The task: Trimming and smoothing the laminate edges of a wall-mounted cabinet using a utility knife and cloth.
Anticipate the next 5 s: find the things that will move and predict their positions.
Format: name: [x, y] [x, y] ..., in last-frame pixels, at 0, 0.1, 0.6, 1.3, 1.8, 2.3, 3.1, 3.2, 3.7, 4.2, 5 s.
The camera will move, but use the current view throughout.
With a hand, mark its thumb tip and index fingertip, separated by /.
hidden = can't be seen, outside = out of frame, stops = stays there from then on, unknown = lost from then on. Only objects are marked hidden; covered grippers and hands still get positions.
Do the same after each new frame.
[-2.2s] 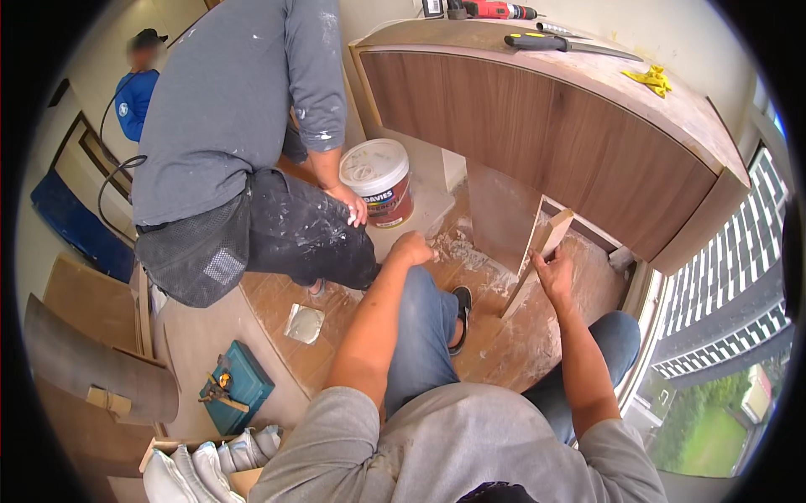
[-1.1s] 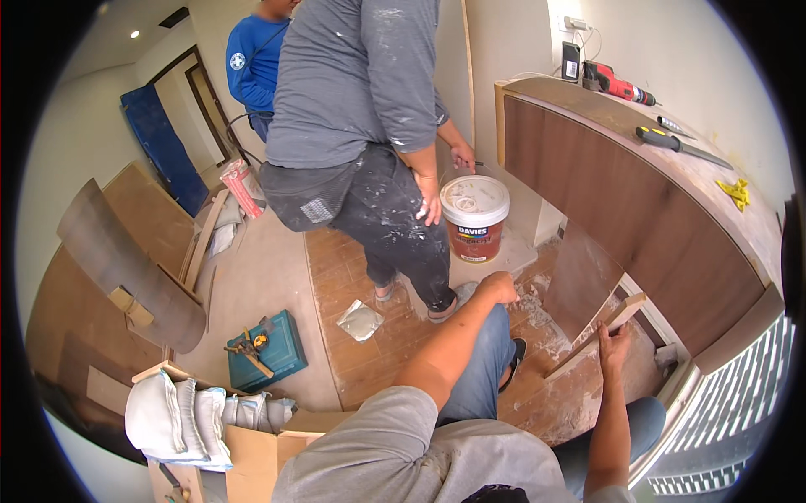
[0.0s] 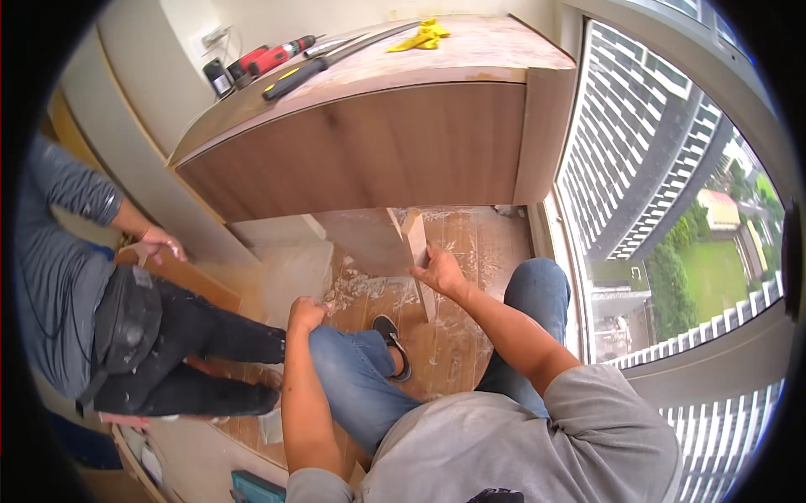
long wooden strip: [421, 262] [427, 265] [489, 235] [539, 120] [537, 130] [537, 144] [538, 148] [539, 147] [537, 146] [541, 148] [539, 127]
left hand: [329, 301]/[319, 308] [335, 296]/[326, 302] [426, 275]/[415, 262] [527, 214]/[515, 220] [525, 209]/[512, 222] [520, 212]/[510, 212] [523, 214]/[514, 216] [523, 214]/[515, 218] [516, 217]/[514, 213] [517, 216]/[515, 217] outside
right hand: [410, 262]/[424, 247] [417, 271]/[429, 251] [463, 265]/[484, 234] [522, 119]/[568, 83] [512, 133]/[567, 87] [513, 132]/[568, 89] [517, 144]/[578, 99] [530, 146]/[570, 108] [531, 154]/[561, 121] [525, 178]/[560, 142] [521, 174]/[553, 138]

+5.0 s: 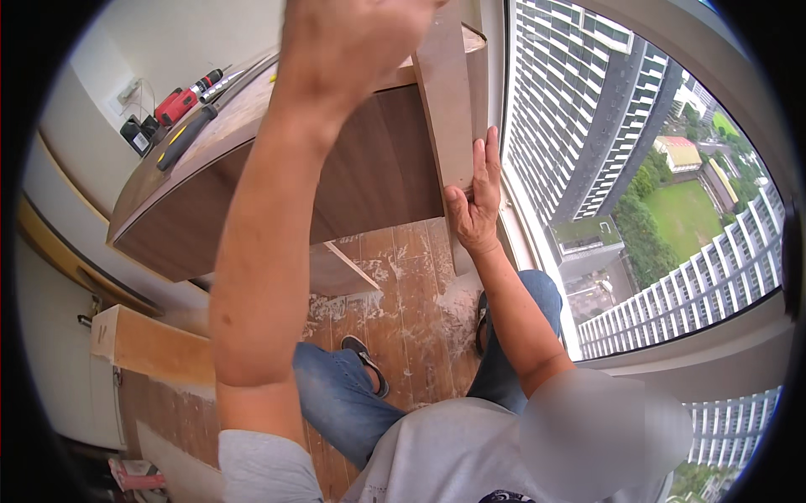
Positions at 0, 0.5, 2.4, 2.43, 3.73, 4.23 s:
left hand: outside outside outside outside [482, 3]/outside [485, 2]/outside
right hand: [446, 184]/[479, 133] [444, 190]/[487, 142] [455, 138]/[482, 92] [456, 138]/[482, 92] [457, 180]/[476, 86] [470, 185]/[468, 92]

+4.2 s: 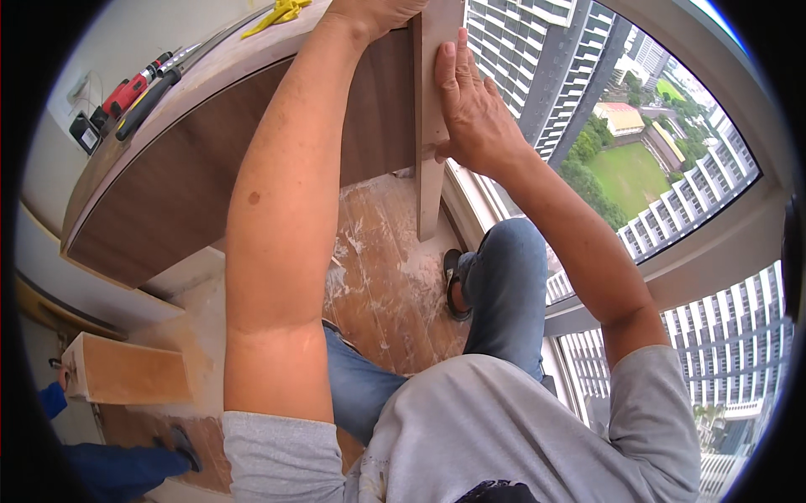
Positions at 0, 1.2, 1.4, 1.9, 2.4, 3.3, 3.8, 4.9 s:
silver utility knife: [181, 57] [181, 57] [181, 57] [181, 57] [181, 57] [167, 31] [178, 4] [354, 64]
left hand: outside outside outside [189, 65]/[174, 71] [113, 67]/[106, 76] [136, 31]/[139, 42] [163, 22]/[187, 17] [410, 84]/[390, 67]

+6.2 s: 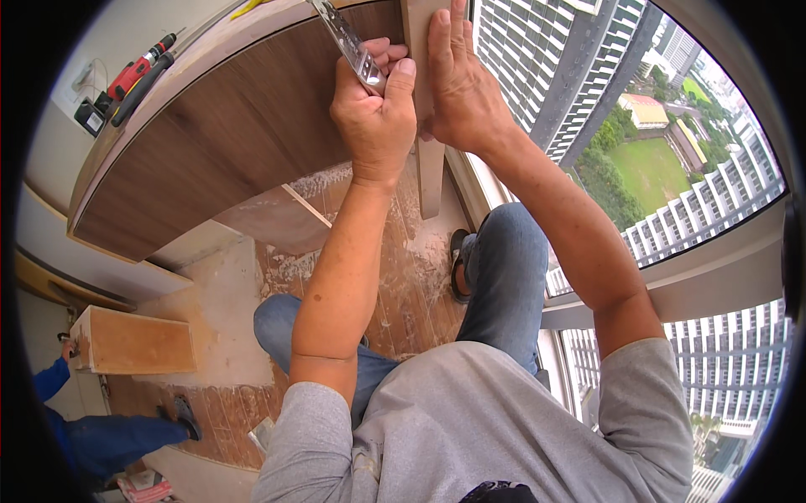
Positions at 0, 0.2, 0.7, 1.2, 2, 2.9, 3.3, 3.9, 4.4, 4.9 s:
silver utility knife: [349, 45] [354, 47] [389, 37] [399, 39] [409, 163] [362, 140] [315, 176] [397, 68] [403, 33] [411, 83]
left hand: [406, 58]/[385, 42] [405, 55]/[384, 42] [406, 53]/[399, 67] [413, 52]/[400, 67] [395, 117]/[430, 127] [402, 200]/[389, 161] [370, 196]/[335, 159] [416, 107]/[376, 73] [421, 78]/[391, 35] [426, 123]/[399, 86]
right hand: [429, 102]/[450, 7] [427, 98]/[449, 8] [422, 74]/[445, 6] [417, 85]/[454, 3] [430, 114]/[444, 8] [440, 109]/[450, 5] [436, 110]/[450, 7] [425, 105]/[444, 9] [432, 82]/[457, 3] [433, 107]/[451, 9]

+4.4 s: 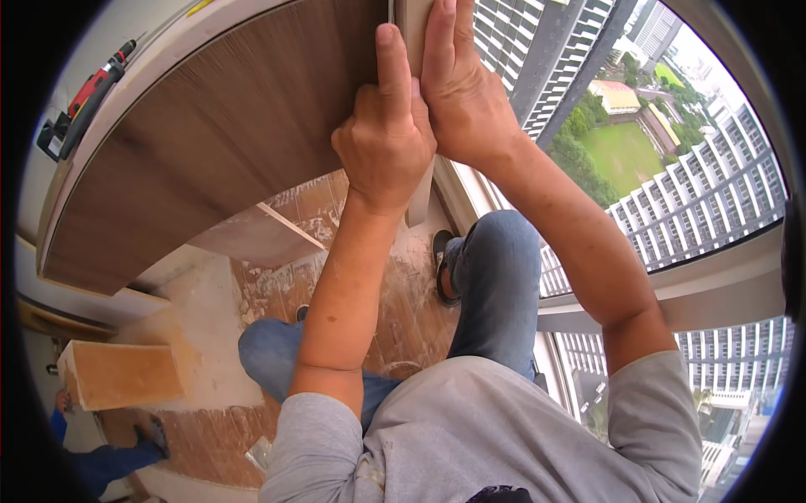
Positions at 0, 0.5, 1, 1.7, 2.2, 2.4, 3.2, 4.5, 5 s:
long wooden strip: [417, 57] [418, 64] [417, 53] [417, 67] [420, 56] [422, 54] [421, 57] [416, 94] [414, 94]
silver utility knife: [392, 25] [397, 84] [379, 73] [349, 94] [367, 109] [371, 113] [367, 126] [386, 165] [396, 174]
left hand: [412, 79]/[379, 28] [414, 130]/[386, 88] [400, 129]/[368, 83] [379, 137]/[332, 105] [393, 151]/[355, 120] [396, 156]/[358, 127] [396, 165]/[357, 139] [398, 183]/[391, 179] [417, 176]/[398, 180]
right hand: [422, 83]/outside [421, 110]/outside [414, 117]/outside [429, 105]/outside [418, 123]/outside [419, 120]/outside stops

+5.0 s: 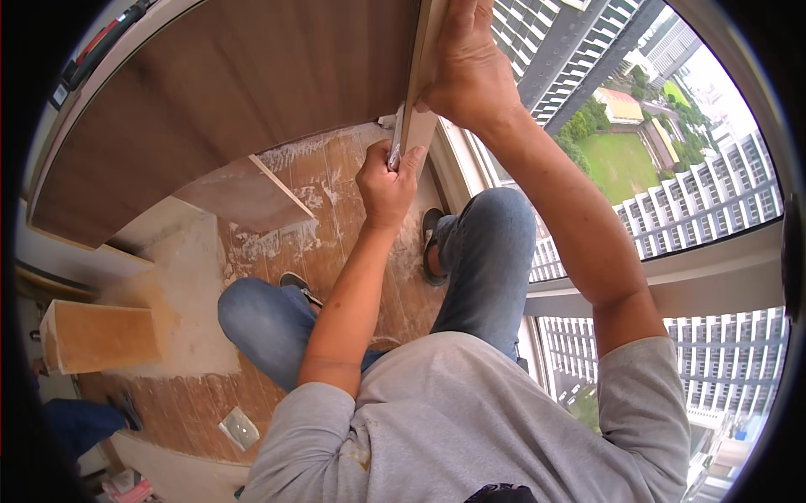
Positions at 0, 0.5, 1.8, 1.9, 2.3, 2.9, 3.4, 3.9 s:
long wooden strip: [427, 57] [426, 53] [423, 100] [423, 102] [429, 111] [430, 135] [426, 138] [422, 136]
silver utility knife: [397, 138] [393, 134] [381, 165] [379, 164] [381, 159] stops
left hand: [418, 143]/[398, 145] [417, 141]/[407, 145] [372, 135]/[406, 113] [371, 135]/[405, 112] [376, 131]/[407, 112] [374, 128]/[398, 111] stops

